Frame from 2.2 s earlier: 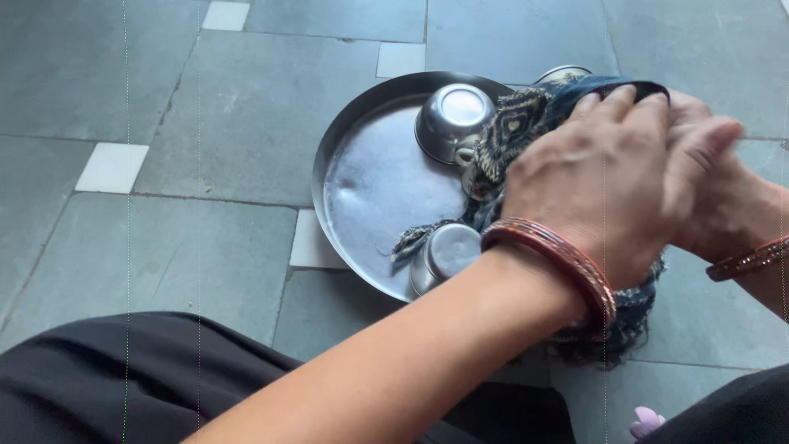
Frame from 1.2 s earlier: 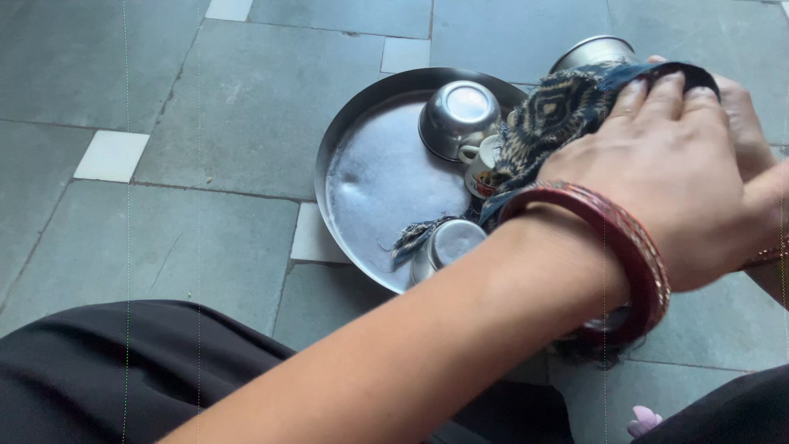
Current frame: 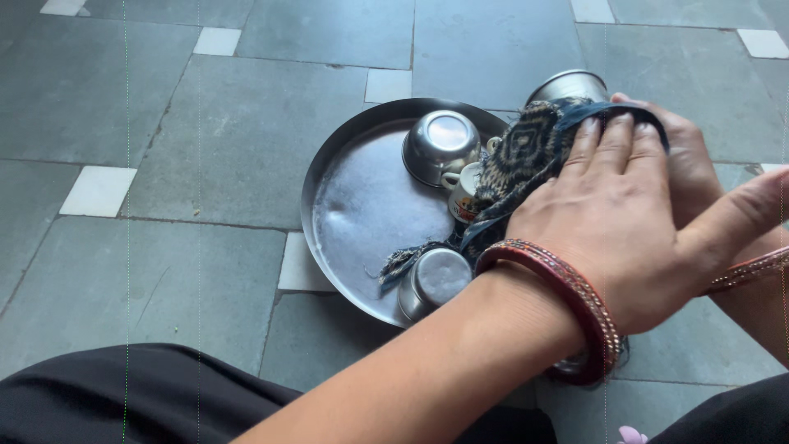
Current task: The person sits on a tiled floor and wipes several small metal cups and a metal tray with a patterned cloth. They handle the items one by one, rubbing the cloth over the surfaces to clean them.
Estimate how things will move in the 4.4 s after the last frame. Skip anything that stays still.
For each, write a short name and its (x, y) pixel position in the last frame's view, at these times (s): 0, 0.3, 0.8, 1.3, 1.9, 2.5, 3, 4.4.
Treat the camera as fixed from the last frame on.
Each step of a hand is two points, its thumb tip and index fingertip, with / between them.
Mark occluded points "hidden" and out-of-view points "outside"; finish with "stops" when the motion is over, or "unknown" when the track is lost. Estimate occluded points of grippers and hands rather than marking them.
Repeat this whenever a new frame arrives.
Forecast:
tall steel tumbler: (568, 94) (578, 152) (622, 84) outside (622, 19) (523, 170) (609, 152) (574, 154)
dark patterned cloth: (518, 160) (561, 317) (527, 94) (552, 227) (518, 198) (511, 251) (467, 193) (518, 293)
left hand: (777, 198)/(635, 108) (663, 131)/(550, 86) outside/(586, 38) outside outside (548, 43)/(527, 65) (669, 173)/(621, 123) (579, 90)/(543, 116)
right hand: (628, 106)/(584, 136) (616, 115)/(565, 131) (639, 96)/(612, 61) outside (654, 60)/outside (568, 154)/(555, 152) (594, 150)/(547, 156) (596, 151)/(575, 139)

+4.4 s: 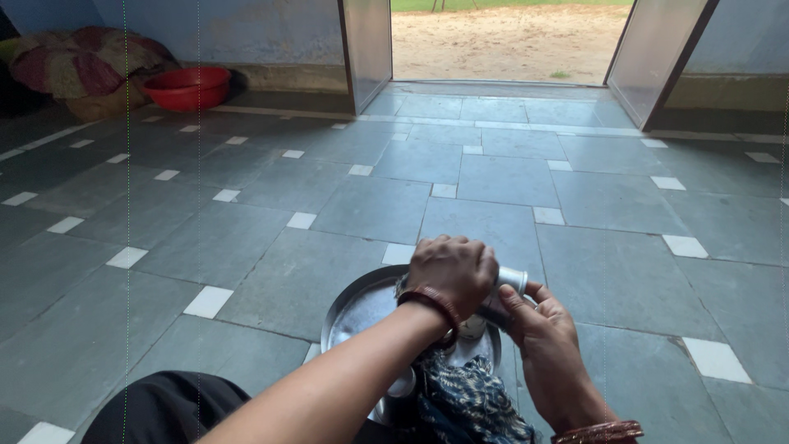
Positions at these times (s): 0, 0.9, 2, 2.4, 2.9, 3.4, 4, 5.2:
tall steel tumbler: (499, 291) (516, 266) (519, 263) (526, 269) (535, 275) (525, 271) (526, 297) (560, 283)
dark patterned cloth: (462, 392) (455, 384) (459, 361) (482, 403) (459, 380) (461, 366) (461, 385) (479, 372)
left hand: (491, 251)/(480, 265) (511, 238)/(506, 248) (558, 205)/(520, 241) (627, 285)/(563, 233) (626, 227)/(554, 257) (572, 201)/(536, 251) (585, 215)/(542, 242) (555, 253)/(533, 263)
right hand: (508, 289)/(503, 281) (504, 285)/(513, 279) (511, 280)/(522, 272) (547, 270)/(547, 260) (538, 266)/(549, 250) (524, 264)/(528, 268) (545, 262)/(504, 267) (595, 271)/(539, 278)

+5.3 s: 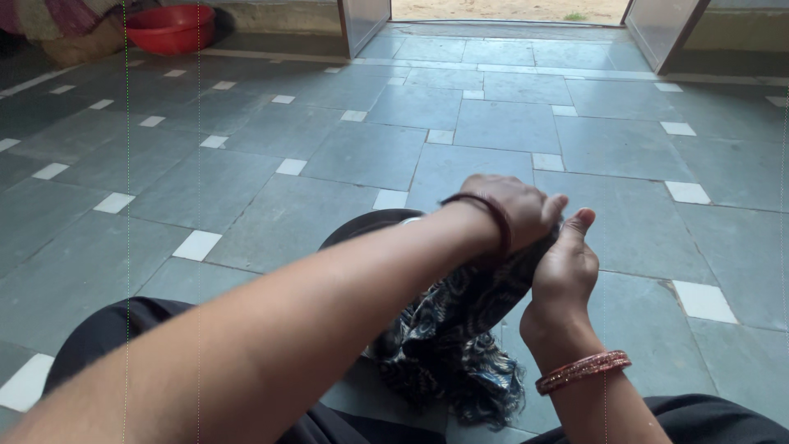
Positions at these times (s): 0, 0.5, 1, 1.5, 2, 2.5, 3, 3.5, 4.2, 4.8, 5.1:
dark patterned cloth: (462, 321) (467, 341) (476, 306) (475, 339) (468, 332) (475, 305) (471, 344) (468, 309) (468, 321) (465, 330) (486, 299)
left hand: (564, 200)/(538, 213) (573, 225)/(565, 213) (568, 207)/(547, 213) (580, 214)/(569, 203) (579, 203)/(561, 210) (546, 192)/(535, 205) (593, 211)/(584, 191) (579, 194)/(559, 204) (578, 186)/(554, 203) (591, 202)/(566, 207) (570, 186)/(553, 202)
right hand: (592, 214)/(542, 218) (602, 211)/(554, 207) (596, 198)/(543, 196) (605, 210)/(564, 200) (599, 205)/(552, 197) (573, 198)/(521, 212) (622, 205)/(578, 201) (598, 200)/(545, 193) (603, 198)/(550, 200) (616, 200)/(567, 196) (588, 195)/(531, 202)

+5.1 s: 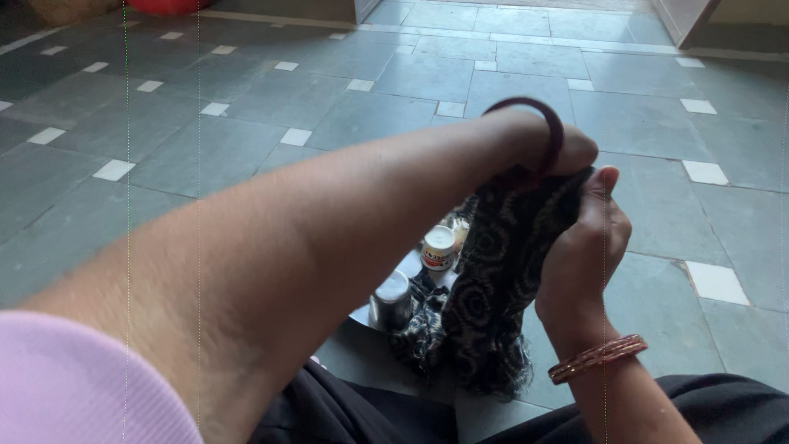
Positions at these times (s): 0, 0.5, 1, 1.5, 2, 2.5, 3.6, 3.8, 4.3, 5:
dark patterned cloth: (496, 277) (477, 304) (477, 318) (497, 265) (487, 314) (490, 297) (486, 320) (487, 311) (510, 273) (492, 305)
left hand: (590, 163)/(569, 180) (606, 163)/(577, 177) (630, 187)/(614, 177) (567, 156)/(553, 166) (635, 175)/(612, 166) (630, 168)/(615, 167) (644, 191)/(643, 161) (647, 185)/(637, 170) (599, 166)/(583, 166) (634, 178)/(624, 161)
right hand: (617, 170)/(553, 178) (627, 175)/(572, 175) (659, 179)/(604, 162) (611, 172)/(545, 180) (661, 177)/(607, 162) (650, 176)/(596, 154) (670, 183)/(622, 159) (670, 181)/(620, 157) (653, 167)/(588, 157) (654, 176)/(603, 154)

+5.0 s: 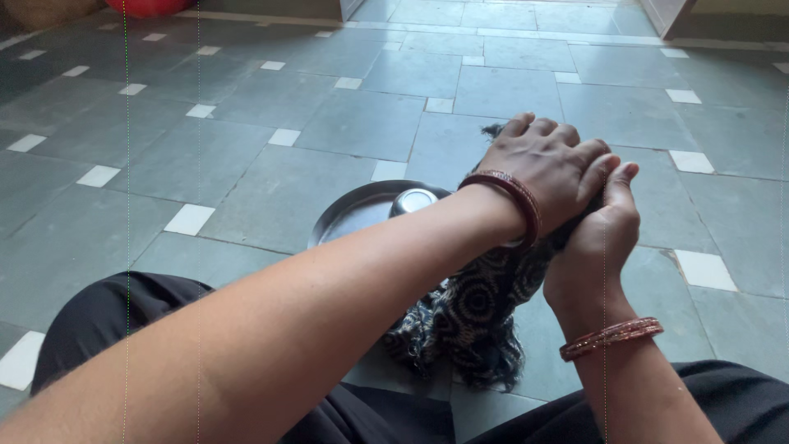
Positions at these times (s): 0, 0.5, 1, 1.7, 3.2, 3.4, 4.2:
tall steel tumbler: hidden hidden hidden hidden (526, 166) (516, 160) (478, 135)
dark patterned cloth: (481, 296) (487, 277) (488, 278) (480, 295) (477, 306) (477, 300) (474, 294)
left hand: (614, 166)/(605, 150) (611, 148)/(591, 162) (598, 138)/(580, 156) (596, 154)/(585, 141) (556, 160)/(544, 166) (547, 158)/(527, 155) (495, 135)/(475, 123)
right hand: (633, 164)/(584, 144) (628, 160)/(571, 146) (626, 159)/(567, 152) (634, 156)/(572, 169) (595, 154)/(564, 156) (582, 160)/(557, 172) (495, 209)/(498, 192)

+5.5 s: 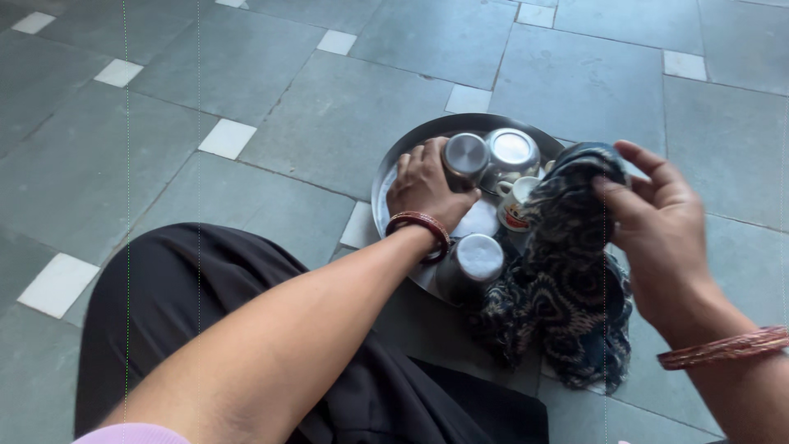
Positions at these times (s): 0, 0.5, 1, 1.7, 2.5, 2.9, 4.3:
tall steel tumbler: (464, 164) (459, 155) (463, 157) (447, 142) stops
dark patterned cloth: (567, 271) (562, 274) (563, 275) (572, 261) (570, 262) (563, 264) (563, 253)
small steel bowl: (510, 154) (510, 154) (510, 154) (510, 154) (510, 154) (510, 154) (523, 122)
left hand: (476, 193)/(445, 143) (472, 187)/(436, 141) (477, 192)/(435, 150) (546, 227)/(527, 180) (514, 223)/(515, 158) (513, 206)/(526, 150) (554, 151)/(503, 79)
right hand: (602, 181)/(616, 149) (575, 188)/(596, 149) (570, 189)/(593, 149) (632, 156)/(640, 134) (607, 161)/(620, 135) (596, 166)/(615, 138) (625, 156)/(641, 136)

